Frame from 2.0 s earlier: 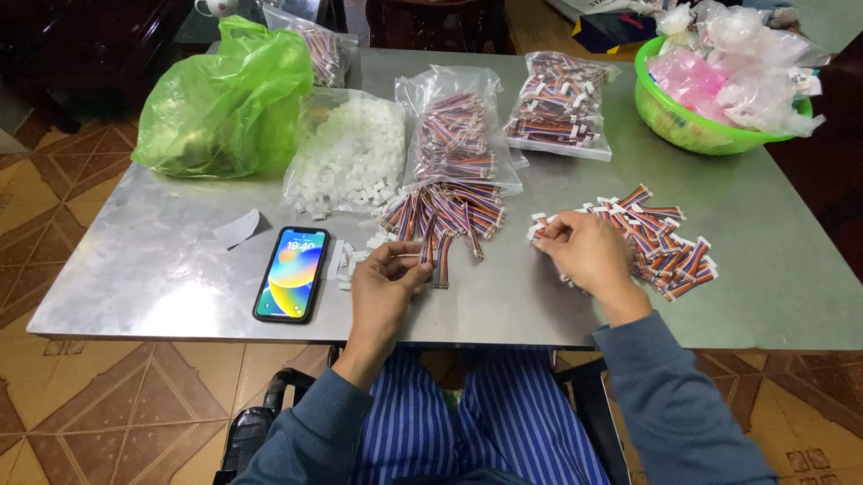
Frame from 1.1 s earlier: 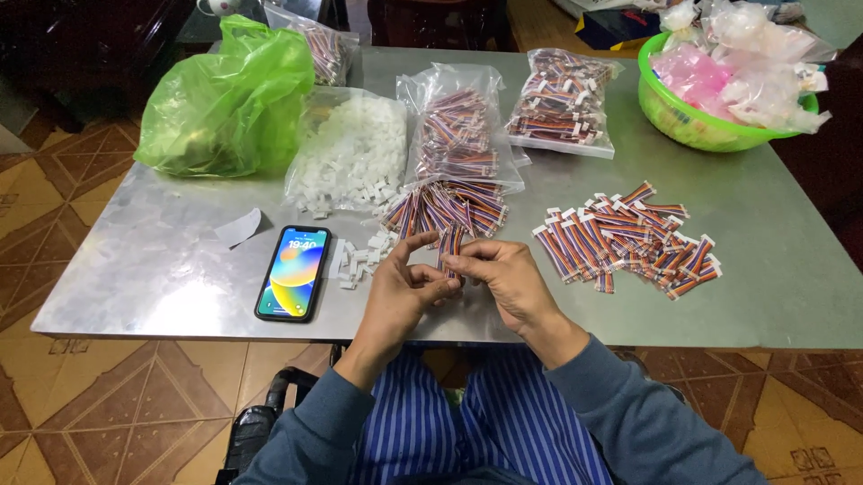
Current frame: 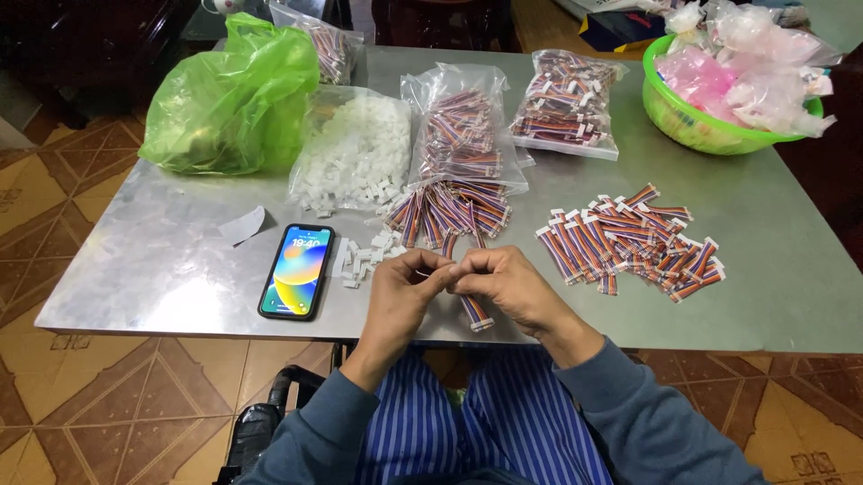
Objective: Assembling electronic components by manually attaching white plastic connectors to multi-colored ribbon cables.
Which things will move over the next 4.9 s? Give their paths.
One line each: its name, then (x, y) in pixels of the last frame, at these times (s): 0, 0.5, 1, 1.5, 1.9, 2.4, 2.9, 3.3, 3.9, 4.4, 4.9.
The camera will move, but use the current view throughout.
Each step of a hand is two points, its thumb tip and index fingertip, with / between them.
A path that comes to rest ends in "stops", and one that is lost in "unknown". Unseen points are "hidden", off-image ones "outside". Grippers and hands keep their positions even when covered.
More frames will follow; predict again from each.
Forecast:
multi-colored ribbon cable: (469, 302) (455, 267) (465, 260) (468, 253) (464, 256) (465, 248) (461, 254) (461, 253) (461, 259) stops
small white plastic connector: hidden hidden hidden hidden (440, 254) (441, 248) (445, 248) (448, 250) (449, 254) (454, 266) (451, 263)
left hand: (466, 266)/(458, 266) (442, 250)/(444, 255) (436, 264)/(423, 237) (392, 271)/(396, 264) (437, 259)/(441, 252) (441, 248)/(443, 240) (439, 246)/(445, 233) (441, 247)/(448, 236) (445, 250)/(449, 237) (449, 264)/(454, 244) (451, 265)/(454, 247)
right hand: (445, 291)/(451, 292) (444, 266)/(444, 269) (458, 258)/(457, 262) (461, 251)/(462, 255) (457, 256)/(458, 258) (464, 249)/(464, 253) (460, 257)/(458, 262) (461, 257)/(457, 262) (465, 259)/(461, 270) (463, 269)/(463, 275) (464, 267)/(459, 265)

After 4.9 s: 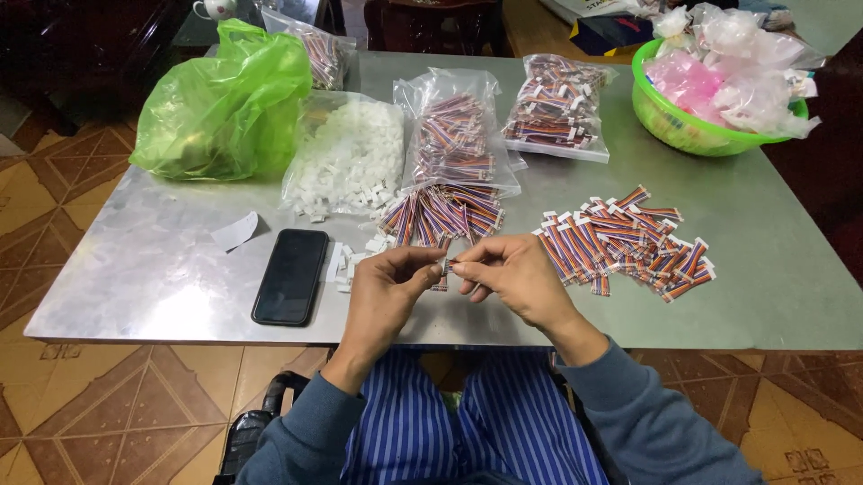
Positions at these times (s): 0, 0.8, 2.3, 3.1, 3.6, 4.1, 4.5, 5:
multi-colored ribbon cable: (454, 267) (453, 268) (447, 269) (442, 270) (495, 255) (543, 257) stops
small white plastic connector: (444, 267) (444, 268) (437, 266) (431, 266) (478, 225) (525, 230) stops
left hand: (444, 268)/(447, 250) (443, 269)/(447, 251) (434, 253)/(445, 268) (425, 252)/(433, 268) (451, 291)/(454, 270) (415, 289)/(415, 280) (436, 279)/(437, 255) (457, 278)/(434, 227)
right hand: (457, 270)/(451, 268) (453, 277)/(453, 276) (444, 263)/(440, 273) (435, 273)/(434, 279) (475, 232)/(478, 236) (526, 241)/(536, 239) (463, 247)/(462, 247) (438, 270)/(442, 262)

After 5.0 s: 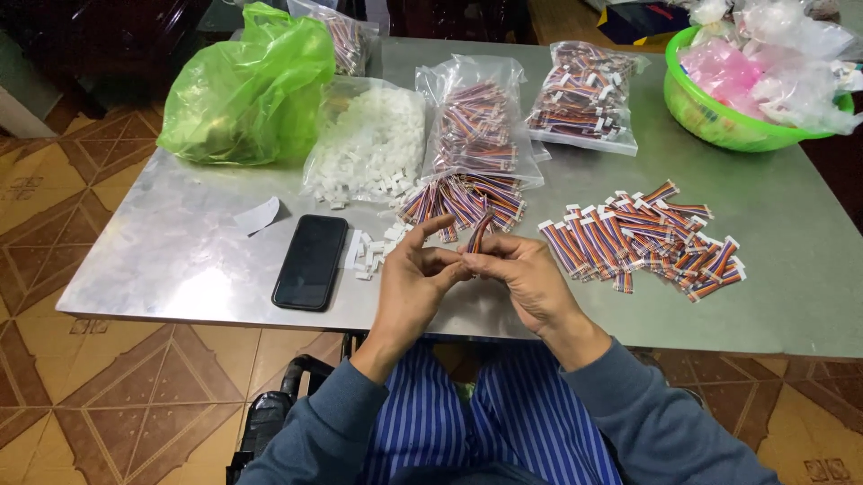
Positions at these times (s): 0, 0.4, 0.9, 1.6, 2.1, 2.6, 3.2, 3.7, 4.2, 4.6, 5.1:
multi-colored ribbon cable: (476, 238) (480, 239) (483, 260) (478, 289) (484, 292) (469, 246) (480, 242) (477, 243) (473, 249) (473, 250) (477, 259)
small white plastic connector: hidden hidden hidden hidden hidden hidden hidden (454, 243) (458, 246) (461, 249) (467, 256)
left hand: (477, 268)/(455, 215) (477, 273)/(453, 212) (484, 292)/(471, 236) (472, 256)/(468, 254) (469, 254)/(467, 259) (466, 244)/(463, 245) (403, 259)/(398, 254) (450, 246)/(451, 234) (455, 244)/(457, 232) (457, 247)/(458, 236) (466, 252)/(466, 240)
right hand: (458, 259)/(462, 251) (462, 258)/(468, 257) (466, 248)/(475, 252) (455, 273)/(462, 276) (458, 279)/(468, 283) (465, 247)/(462, 253) (473, 246)/(475, 248) (476, 249)/(476, 254) (476, 252)/(471, 259) (473, 253)/(474, 262) (477, 261)/(478, 266)

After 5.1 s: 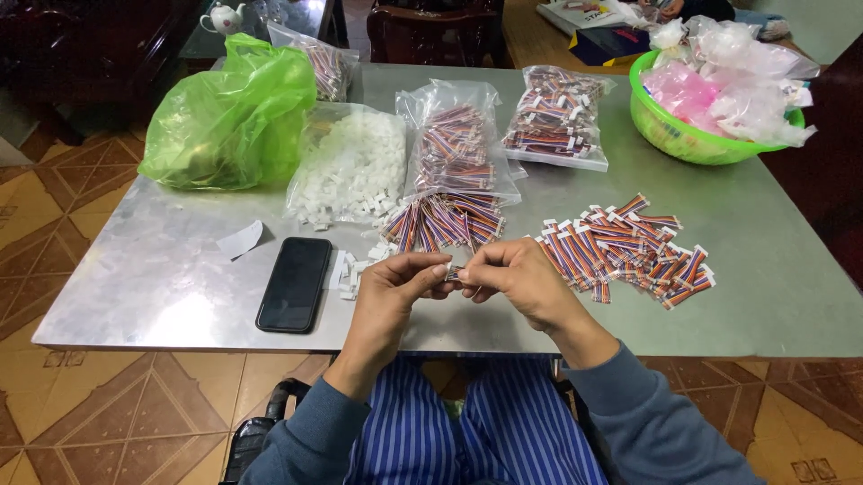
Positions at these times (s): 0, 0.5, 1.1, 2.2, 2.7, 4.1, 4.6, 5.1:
multi-colored ribbon cable: (458, 275) (459, 275) (455, 272) (453, 273) (448, 271) (450, 270) (445, 271) (516, 244)
small white plastic connector: (449, 272) (448, 272) (445, 270) (443, 272) (439, 267) (442, 265) (437, 266) (497, 227)
left hand: (448, 269)/(448, 257) (448, 277)/(449, 257) (443, 277)/(446, 258) (442, 275)/(444, 260) (437, 260)/(443, 262) (439, 260)/(448, 274) (434, 262)/(443, 279) (457, 299)/(443, 265)
right hand: (459, 277)/(461, 282) (460, 278)/(462, 281) (462, 275)/(456, 282) (454, 279)/(454, 283) (446, 280)/(445, 280) (446, 274)/(444, 281) (443, 276)/(441, 283) (503, 237)/(504, 239)

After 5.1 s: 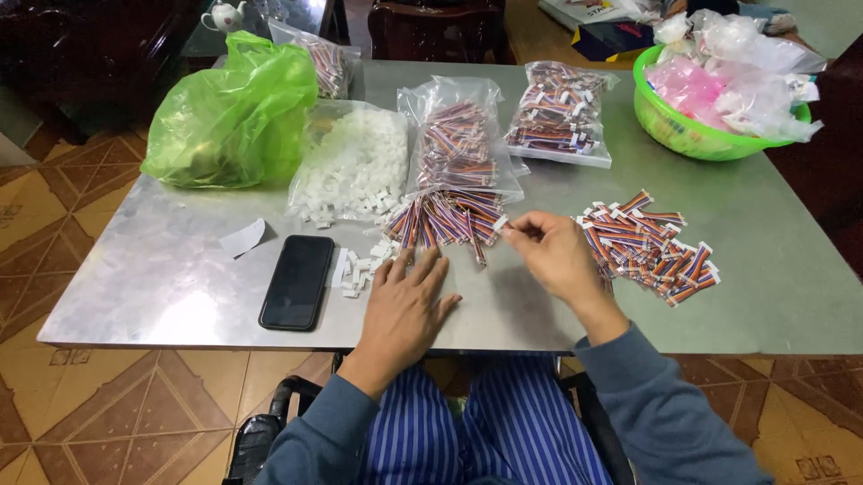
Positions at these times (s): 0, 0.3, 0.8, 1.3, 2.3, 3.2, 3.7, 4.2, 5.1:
multi-colored ribbon cable: (519, 241) (543, 260) (544, 259) (544, 259) (544, 259) (544, 259) (544, 259) (544, 259) hidden
multi-colored ribbon cable: hidden hidden (407, 241) (407, 245) (467, 268) (466, 306) (453, 265) (466, 252) (462, 258)
small white plastic connector: (500, 224) (527, 238) stops
left hand: (460, 296)/(446, 263) (430, 286)/(419, 280) (416, 282)/(419, 270) (397, 266)/(396, 254) (472, 297)/(452, 250) (454, 269)/(447, 275) (449, 261)/(448, 259) (375, 278)/(376, 255) (425, 290)/(421, 287)
right hand: (506, 234)/(507, 236) (555, 235)/(561, 238) (477, 268)/(478, 257) (456, 279)/(454, 262) (454, 253)/(456, 251) (438, 288)/(444, 290) (441, 262)/(438, 269) (457, 250)/(459, 254) (453, 260)/(456, 263)

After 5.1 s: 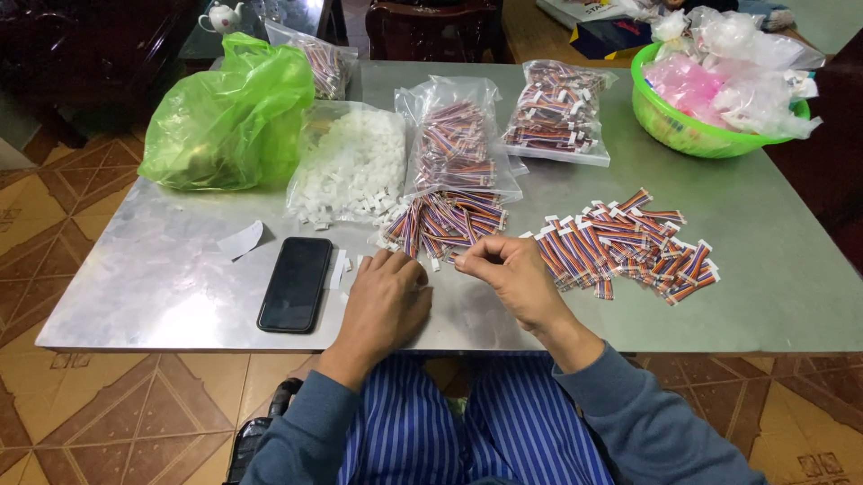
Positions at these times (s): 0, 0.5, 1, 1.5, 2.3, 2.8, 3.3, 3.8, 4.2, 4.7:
small white plastic connector: hidden (432, 264) (439, 259) (442, 259) (443, 262) (444, 262) (449, 270) stops
left hand: (425, 291)/(420, 288) (442, 271)/(438, 254) (439, 264)/(441, 250) (437, 260)/(441, 247) (437, 260)/(441, 246) (439, 259)/(445, 245) (444, 266)/(450, 250) stops
right hand: (452, 261)/(455, 264) (454, 261)/(456, 263) (454, 267)/(456, 270) (454, 267)/(451, 271) (462, 267)/(457, 273) (462, 265)/(460, 276) (459, 276)/(461, 283) (464, 271)/(455, 281) (460, 269)/(452, 278) (469, 275)/(468, 287)

